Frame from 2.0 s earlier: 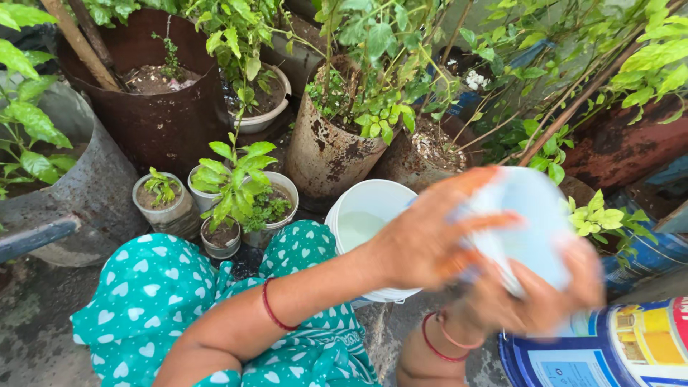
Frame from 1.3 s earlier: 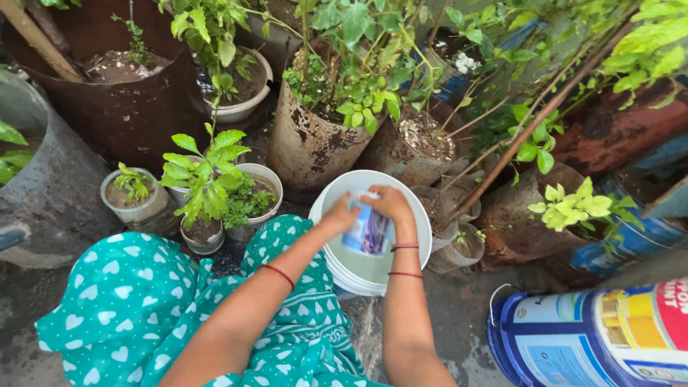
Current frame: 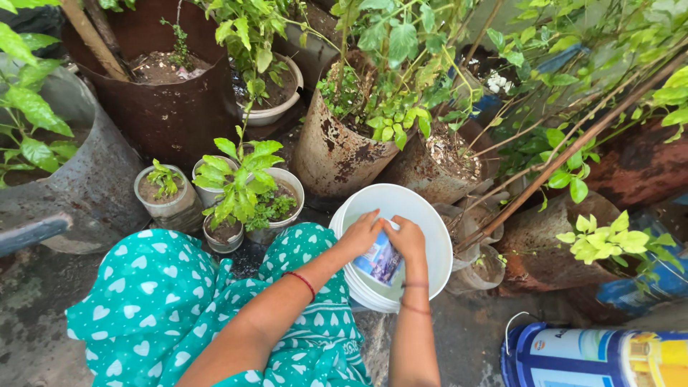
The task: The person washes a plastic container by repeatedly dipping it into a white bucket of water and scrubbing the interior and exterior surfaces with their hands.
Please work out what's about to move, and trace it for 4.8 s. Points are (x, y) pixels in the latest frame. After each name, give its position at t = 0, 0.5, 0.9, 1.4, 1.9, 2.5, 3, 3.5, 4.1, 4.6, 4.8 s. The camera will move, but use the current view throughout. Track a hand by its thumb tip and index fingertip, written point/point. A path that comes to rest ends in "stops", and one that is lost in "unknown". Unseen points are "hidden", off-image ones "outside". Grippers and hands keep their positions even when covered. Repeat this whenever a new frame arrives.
small white and blue plastic paint container: (380, 255) (437, 237) (428, 166) (382, 250) (383, 255) (398, 255) (522, 234) (391, 211) (375, 259) (386, 247) (388, 243)
left hand: (381, 221)/(377, 210) (435, 215)/(444, 174) (414, 127)/(418, 101) (380, 251)/(375, 224) (375, 251)/(373, 225) (392, 226)/(391, 212) (434, 177)/(451, 116) (384, 182)/(384, 171) (374, 254)/(364, 240) (383, 237)/(382, 216) (383, 229)/(382, 210)
right hand: (379, 223)/(387, 228) (435, 233)/(460, 246) (417, 140)/(436, 128) (371, 228)/(377, 216) (373, 226)/(377, 222) (402, 237)/(416, 243) (489, 245)/(546, 227) (387, 191)/(398, 181) (360, 236)/(359, 230) (382, 228)/(389, 227) (390, 223)/(404, 224)

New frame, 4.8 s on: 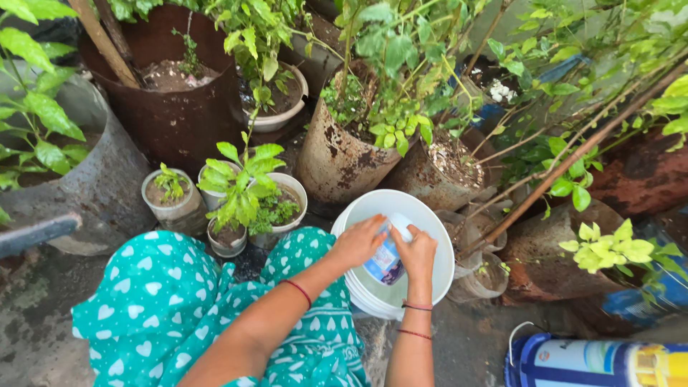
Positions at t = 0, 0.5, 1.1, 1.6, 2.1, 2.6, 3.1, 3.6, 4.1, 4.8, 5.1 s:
small white and blue plastic paint container: (388, 250) (385, 211) (262, 107) (284, 198) (320, 185) (255, 140) (293, 208) (341, 127) (317, 180) (381, 265) (383, 260)
left hand: (384, 236)/(383, 217) (374, 186)/(382, 156) (247, 48)/(256, 34) (276, 167)/(284, 147) (303, 211)/(317, 142) (235, 91)/(249, 79) (282, 168)/(300, 152) (305, 201)/(327, 165) (310, 140)/(309, 124) (376, 262)/(366, 256) (382, 257)/(368, 245)
right hand: (390, 230)/(404, 232) (380, 206)/(404, 219) (256, 70)/(262, 42) (285, 175)/(296, 171) (309, 199)/(345, 198) (249, 103)/(260, 79) (293, 180)/(306, 177) (312, 164)/(337, 158) (313, 150)/(326, 145) (367, 243)/(372, 242) (369, 236)/(372, 240)

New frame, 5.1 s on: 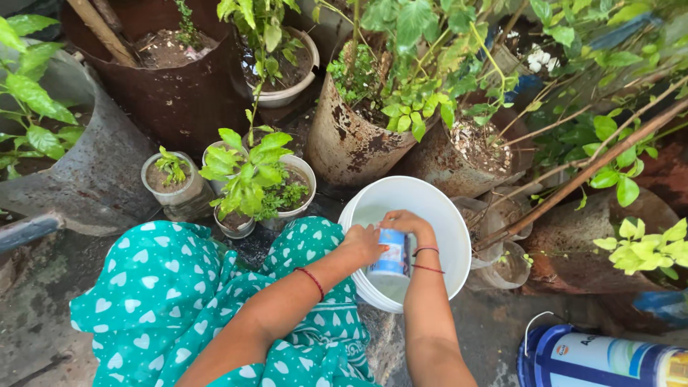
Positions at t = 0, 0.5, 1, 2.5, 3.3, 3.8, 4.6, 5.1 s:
small white and blue plastic paint container: (389, 253) (391, 248) (331, 220) (319, 85) (317, 67) (317, 54) (324, 43) (330, 42)
left hand: (388, 250)/(374, 235) (388, 230)/(388, 208) (325, 179)/(331, 147) (250, 97)/(245, 80) (244, 93)/(243, 83) (239, 90)/(239, 88) (239, 81)/(240, 74) (241, 77)/(244, 69)
right hand: (375, 227)/(379, 230) (396, 218)/(407, 222) (338, 182)/(358, 186) (236, 102)/(232, 104) (230, 93)/(235, 97) (228, 87)/(237, 92) (229, 74)/(245, 79) (231, 74)/(245, 78)

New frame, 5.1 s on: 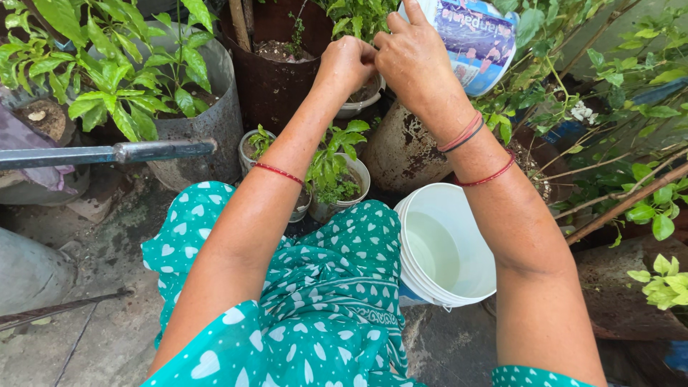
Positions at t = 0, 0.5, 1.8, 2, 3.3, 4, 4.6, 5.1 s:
small white and blue plastic paint container: (466, 43) (469, 44) (435, 261) (442, 252) (437, 249) (437, 249) (577, 225) (444, 162)
left hand: (375, 69)/(377, 64) (380, 65)/(379, 57) (433, 239)/(433, 229) (443, 231)/(444, 214) (433, 242)/(434, 220) (437, 237)/(440, 219) (549, 258)/(590, 211) (437, 126)/(451, 115)
right hand: (388, 57)/(394, 62) (395, 61)/(400, 67) (432, 236)/(430, 230) (449, 230)/(452, 227) (429, 233)/(439, 223) (438, 226)/(440, 221) (527, 240)/(575, 253) (446, 139)/(465, 122)

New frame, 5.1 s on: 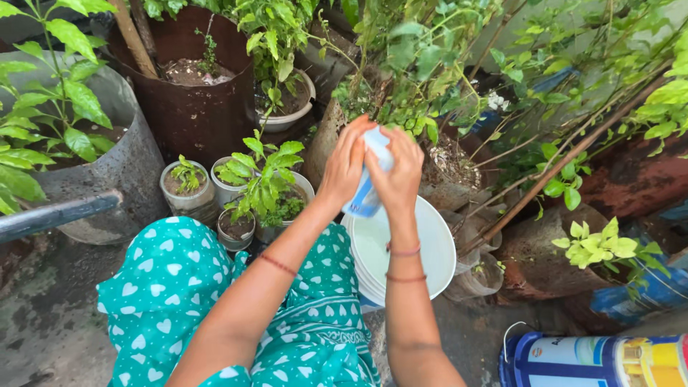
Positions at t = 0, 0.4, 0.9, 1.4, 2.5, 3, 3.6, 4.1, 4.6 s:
small white and blue plastic paint container: (371, 174) (467, 178) (394, 197) (383, 264) (402, 180) (359, 79) (333, 168) (368, 79) (359, 195)
left hand: (358, 140)/(370, 127) (434, 193)/(455, 160) (395, 157)/(397, 147) (369, 247)/(366, 245) (393, 175)/(397, 136) (328, 51)/(342, 22) (312, 129)/(326, 120) (338, 62)/(340, 37) (348, 161)/(349, 152)
right hand: (369, 152)/(383, 134) (439, 192)/(465, 200) (407, 172)/(415, 167) (373, 245)/(369, 234) (394, 188)/(410, 190) (346, 79)/(383, 58) (321, 162)/(335, 154) (352, 65)/(403, 37) (358, 168)/(372, 165)

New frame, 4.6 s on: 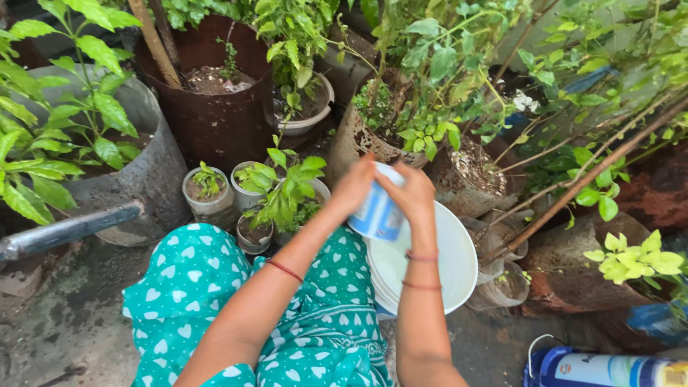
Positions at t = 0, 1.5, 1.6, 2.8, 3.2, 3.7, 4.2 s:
small white and blue plastic paint container: (378, 203) (422, 231) (425, 221) (292, 150) (334, 171) (432, 201) (292, 173)
left hand: (368, 168)/(369, 157) (409, 234)/(409, 212) (414, 227)/(421, 202) (262, 117)/(282, 108) (307, 160)/(324, 137) (414, 313)/(456, 250) (260, 128)/(266, 120)
right hand: (378, 177)/(392, 173) (412, 228)/(422, 222) (420, 223)/(432, 218) (284, 146)/(290, 133) (321, 177)/(334, 171) (331, 112)/(369, 96) (275, 152)/(283, 138)

